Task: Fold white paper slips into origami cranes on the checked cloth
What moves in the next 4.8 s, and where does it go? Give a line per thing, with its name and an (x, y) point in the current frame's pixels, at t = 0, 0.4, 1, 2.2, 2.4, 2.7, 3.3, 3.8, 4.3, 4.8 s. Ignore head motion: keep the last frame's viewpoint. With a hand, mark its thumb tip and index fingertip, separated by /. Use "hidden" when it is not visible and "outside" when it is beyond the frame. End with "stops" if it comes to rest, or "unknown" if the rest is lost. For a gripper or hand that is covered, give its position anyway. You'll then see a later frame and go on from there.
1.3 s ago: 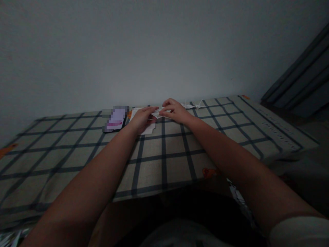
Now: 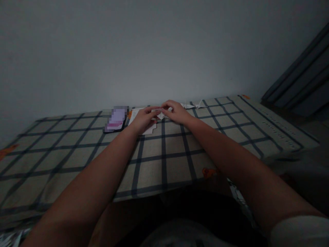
left hand: (162, 112)/(162, 109) (160, 113)/(160, 106) (162, 116)/(158, 104) (163, 115)/(164, 115) (164, 115)/(165, 115) (163, 115)/(163, 115) (158, 112)/(158, 111) (159, 114)/(158, 117) (158, 114)/(158, 118) (161, 113)/(161, 111)
right hand: (161, 111)/(161, 110) (161, 112)/(162, 113) (160, 111)/(161, 113) (162, 111)/(161, 111) (162, 112)/(160, 110) (162, 109)/(159, 106) (164, 115)/(157, 113) (163, 117)/(161, 116) (161, 116)/(160, 115) (160, 112)/(153, 104)

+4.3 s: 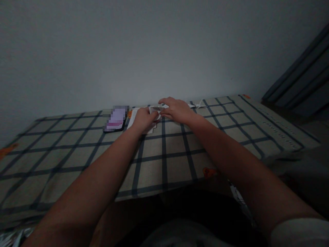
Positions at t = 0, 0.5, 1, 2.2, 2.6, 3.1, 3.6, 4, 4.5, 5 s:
left hand: (158, 114)/(158, 117) (161, 113)/(161, 110) (163, 112)/(162, 111) (164, 115)/(165, 114) (165, 116)/(165, 114) (166, 113)/(162, 117) (163, 112)/(161, 115) (163, 111)/(161, 113) (163, 112)/(160, 114) (164, 114)/(161, 115)
right hand: (162, 116)/(161, 114) (161, 112)/(154, 104) (162, 110)/(158, 103) (164, 108)/(158, 103) (164, 108)/(159, 103) (165, 109)/(159, 103) (163, 109)/(159, 101) (162, 108)/(159, 101) (161, 110)/(159, 102) (162, 112)/(160, 103)

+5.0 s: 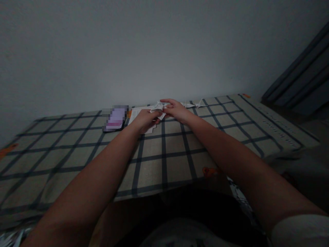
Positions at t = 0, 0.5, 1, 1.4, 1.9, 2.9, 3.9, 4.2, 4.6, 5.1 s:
folded white paper: (160, 109) (157, 106) (157, 106) (157, 106) (158, 106) (162, 114) (163, 116) stops
left hand: (163, 114)/(161, 114) (158, 109)/(156, 111) (160, 110)/(156, 111) (159, 109)/(156, 111) (158, 108)/(156, 110) (164, 114)/(160, 117) (161, 107)/(160, 106) (161, 107)/(159, 108) (159, 105)/(158, 106) (159, 105)/(157, 105)
right hand: (162, 111)/(159, 102) (160, 109)/(161, 113) (160, 110)/(162, 114) (160, 111)/(161, 114) (159, 112)/(161, 116) (160, 107)/(161, 109) (161, 108)/(161, 111) stops

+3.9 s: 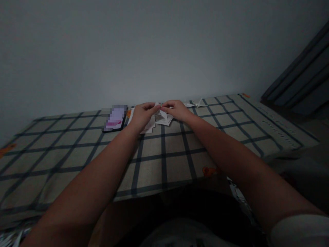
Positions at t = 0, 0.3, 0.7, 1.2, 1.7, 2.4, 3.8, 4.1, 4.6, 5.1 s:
left hand: (161, 106)/(159, 106) (160, 106)/(158, 107) (159, 105)/(158, 106) (158, 105)/(156, 105) (158, 102)/(156, 105) (159, 106)/(157, 109) (161, 108)/(159, 113) (161, 109)/(159, 112) stops

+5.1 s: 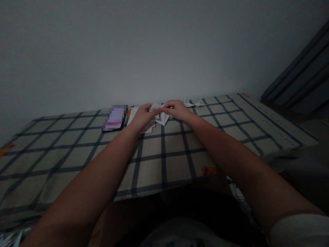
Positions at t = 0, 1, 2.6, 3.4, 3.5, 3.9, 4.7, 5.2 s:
folded white paper: (161, 115) (160, 115) (162, 107) (160, 106) (161, 108) (163, 111) (163, 110) (161, 109)
left hand: (163, 110)/(160, 110) (159, 105)/(157, 107) (156, 99)/(160, 103) (154, 100)/(161, 103) (156, 103)/(161, 104) (158, 105)/(161, 108) (161, 107)/(164, 106) (159, 104)/(159, 106)
right hand: (161, 110)/(163, 111) (160, 111)/(162, 113) (162, 103)/(163, 104) (161, 102)/(164, 104) (159, 105)/(161, 105) (159, 106)/(161, 108) (161, 105)/(163, 108) (162, 102)/(163, 104)

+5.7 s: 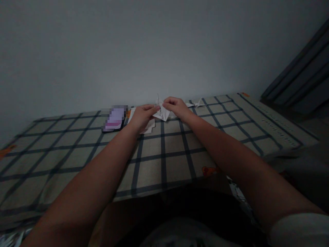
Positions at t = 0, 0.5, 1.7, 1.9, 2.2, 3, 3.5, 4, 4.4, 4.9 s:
left hand: (160, 107)/(159, 110) (162, 109)/(162, 111) (164, 109)/(164, 115) (159, 104)/(160, 108) (160, 106)/(161, 107) (159, 107)/(158, 103) (159, 107)/(156, 99) stops
right hand: (162, 105)/(165, 107) (160, 103)/(164, 107) (163, 97)/(167, 106) (160, 103)/(163, 106) (161, 102)/(166, 105) (161, 104)/(164, 105) (160, 106)/(162, 106) (161, 104)/(167, 107) stops

